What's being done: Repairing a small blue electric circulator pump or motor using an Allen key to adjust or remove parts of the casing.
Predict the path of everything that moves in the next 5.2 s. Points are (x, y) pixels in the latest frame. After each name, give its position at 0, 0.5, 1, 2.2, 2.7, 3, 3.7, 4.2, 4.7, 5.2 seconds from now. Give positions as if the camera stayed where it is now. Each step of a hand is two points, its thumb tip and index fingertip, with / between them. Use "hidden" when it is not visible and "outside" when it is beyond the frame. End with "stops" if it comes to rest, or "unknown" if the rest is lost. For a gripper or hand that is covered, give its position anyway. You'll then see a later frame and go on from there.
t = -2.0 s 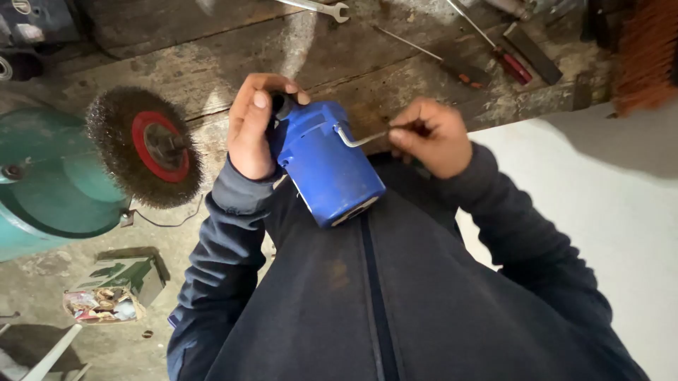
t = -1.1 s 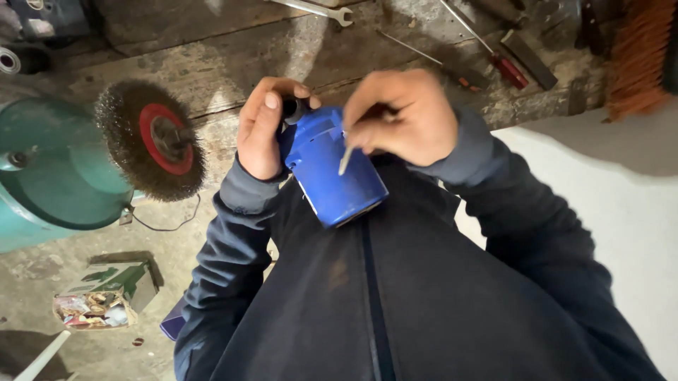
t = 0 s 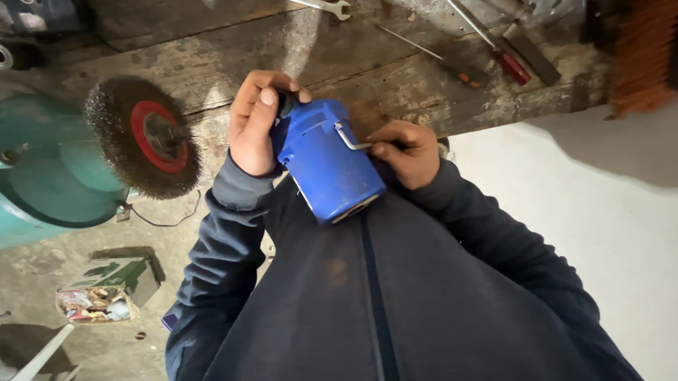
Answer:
silver Allen key: (359, 146) (363, 144) (362, 148) (373, 144) (359, 147) (358, 148) (358, 148) (352, 130) (368, 134) (380, 137)
left hand: (269, 92)/(291, 88) (270, 96)/(289, 90) (275, 97)/(294, 95) (267, 90)/(286, 89) (266, 91)/(283, 91) (267, 93)/(284, 95) (270, 96)/(286, 96) (272, 95)/(288, 95) (284, 98)/(297, 99) (331, 97)/(333, 97)
right hand: (376, 147)/(373, 141) (380, 144)/(379, 137) (380, 147)/(382, 135) (400, 143)/(403, 135) (381, 150)/(375, 142) (379, 149)/(374, 143) (380, 145)/(377, 135) (364, 116)/(360, 112) (310, 194)/(303, 189) (341, 192)/(341, 177)

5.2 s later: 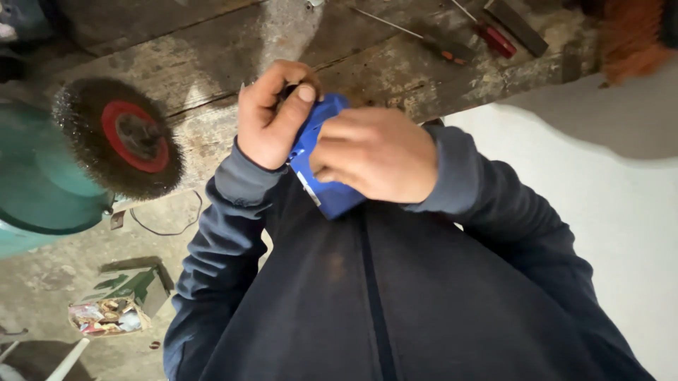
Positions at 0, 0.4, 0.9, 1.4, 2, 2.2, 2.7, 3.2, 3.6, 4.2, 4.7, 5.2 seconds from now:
blue electric pump motor: (325, 158) (329, 157) (327, 157) (324, 156) (322, 157) (323, 158) (315, 160) (320, 154) (315, 154) (307, 156) (302, 157) (308, 157)
silver Allen key: (365, 127) (375, 128) (364, 135) (365, 135) (357, 141) (362, 132) (365, 139) (369, 146) hidden hidden hidden hidden
left hand: (309, 88)/(312, 88) (296, 90)/(298, 87) (285, 96)/(289, 95) (281, 94)/(287, 93) (280, 94)/(284, 93) (282, 96)/(284, 95) (284, 98)/(288, 99) (275, 91)/(282, 92) (257, 96)/(262, 95) (240, 99)/(249, 103) (245, 101)/(248, 103) (257, 103)/(245, 105)
right hand: (326, 184)/(324, 168) (399, 112)/(395, 94) (389, 123)/(385, 112) (392, 123)/(389, 114) (380, 141)/(379, 139) (388, 118)/(386, 107) (319, 185)/(293, 184) (390, 130)/(388, 122) (434, 75)/(435, 67) (350, 90)/(358, 66) (364, 96)/(373, 77) (315, 115)/(310, 103)

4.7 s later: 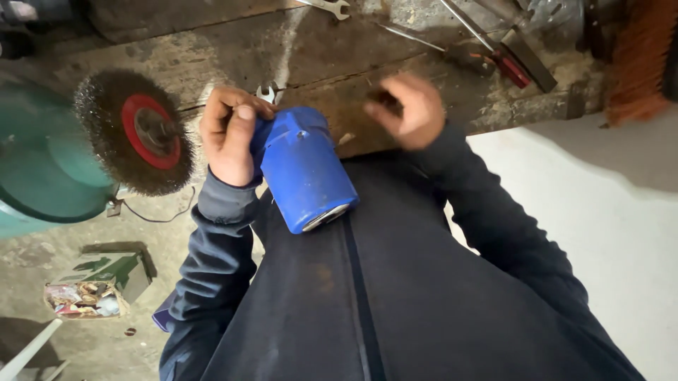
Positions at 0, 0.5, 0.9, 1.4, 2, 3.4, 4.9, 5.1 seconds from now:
blue electric pump motor: (303, 168) (308, 168) (315, 160) (316, 158) (321, 150) (322, 150) (292, 126) (292, 126)
left hand: (248, 109)/(251, 111) (260, 112)/(248, 113) (251, 112)/(256, 113) (256, 133)/(257, 134) (299, 136)/(289, 98) (305, 133)/(313, 106) (342, 155)/(335, 132) (343, 154)/(336, 130)
right hand: (367, 108)/(377, 90) (317, 125)/(311, 111) (301, 119)/(310, 100) (289, 124)/(303, 106) (336, 108)/(324, 93) (354, 124)/(353, 117) (364, 129)/(398, 130) (360, 128)/(406, 128)

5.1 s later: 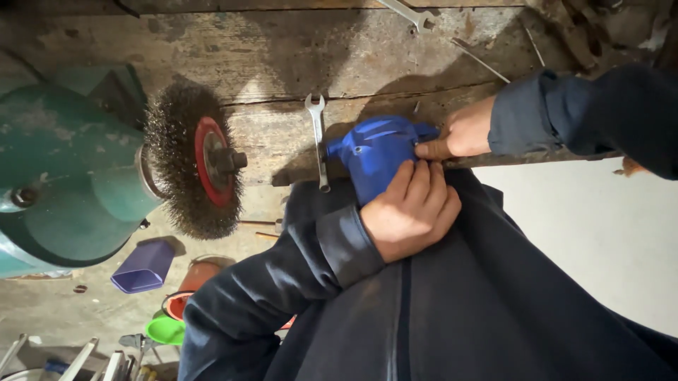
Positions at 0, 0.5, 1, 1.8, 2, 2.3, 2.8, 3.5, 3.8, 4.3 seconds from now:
blue electric pump motor: (383, 161) (386, 162) (391, 164) (385, 175) (390, 170) (407, 173) (415, 185) stops
left hand: (442, 207)/(439, 181) (445, 215)/(441, 189) (448, 211)/(448, 186) (451, 209)/(458, 187) (448, 218)/(452, 194) (462, 228)/(465, 202) (403, 185)/(402, 158) (422, 205)/(422, 155) (420, 204)/(419, 151) (420, 202)/(419, 149)
right hand: (420, 153)/(459, 159) (435, 160)/(440, 157) (438, 153)/(490, 141) (376, 152)/(378, 128) (399, 158)/(406, 141) (420, 144)/(426, 133) (439, 163)/(446, 160) (441, 162)/(448, 160) (443, 160)/(452, 160) (450, 151)/(463, 140)

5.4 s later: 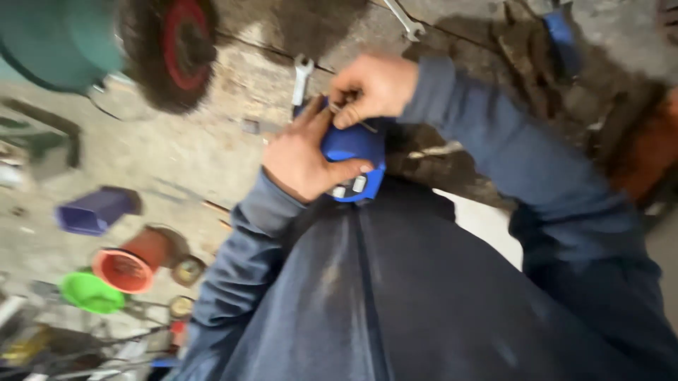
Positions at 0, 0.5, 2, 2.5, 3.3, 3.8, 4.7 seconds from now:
blue electric pump motor: (351, 151) (387, 151) (369, 157) (374, 160) (354, 158) (365, 158) (364, 155)
silver Allen key: (358, 121) (397, 105) (393, 143) (397, 133) (391, 136) stops
left hand: (366, 167)/(332, 101) (390, 170)/(381, 106) (365, 186)/(381, 130) (371, 196)/(354, 78) (335, 143)/(327, 73) (364, 146)/(387, 112) (365, 147)/(384, 118)
right hand: (345, 129)/(344, 112) (419, 98)/(423, 95) (414, 151)/(413, 144) (397, 123)/(400, 117) (333, 112)/(341, 108) (408, 151)/(405, 143) (413, 150)/(411, 142)

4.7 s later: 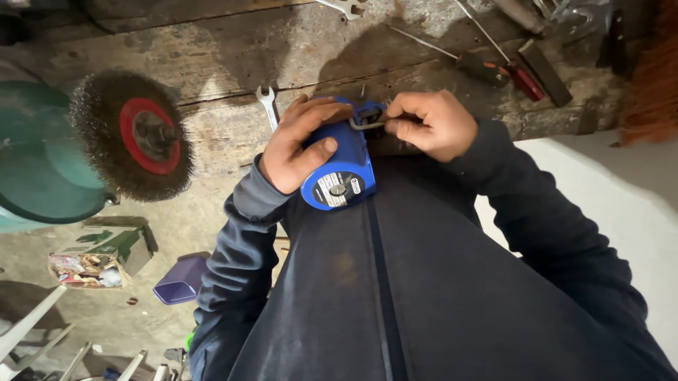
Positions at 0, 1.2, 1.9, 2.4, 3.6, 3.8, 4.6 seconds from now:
silver Allen key: (368, 126) (288, 92) (371, 123) (371, 122) (365, 127) (363, 120) hidden
left hand: (334, 147)/(344, 112) (254, 111)/(270, 94) (333, 123)/(336, 99) (329, 123)/(337, 105) (339, 132)/(342, 111) (348, 137)/(349, 109) (278, 110)/(283, 89)
right hand: (393, 127)/(388, 120) (302, 138)/(315, 124) (390, 109)/(400, 112) (394, 105)/(393, 113) (383, 118)/(403, 118) (372, 108)/(392, 94) (290, 118)/(294, 104)

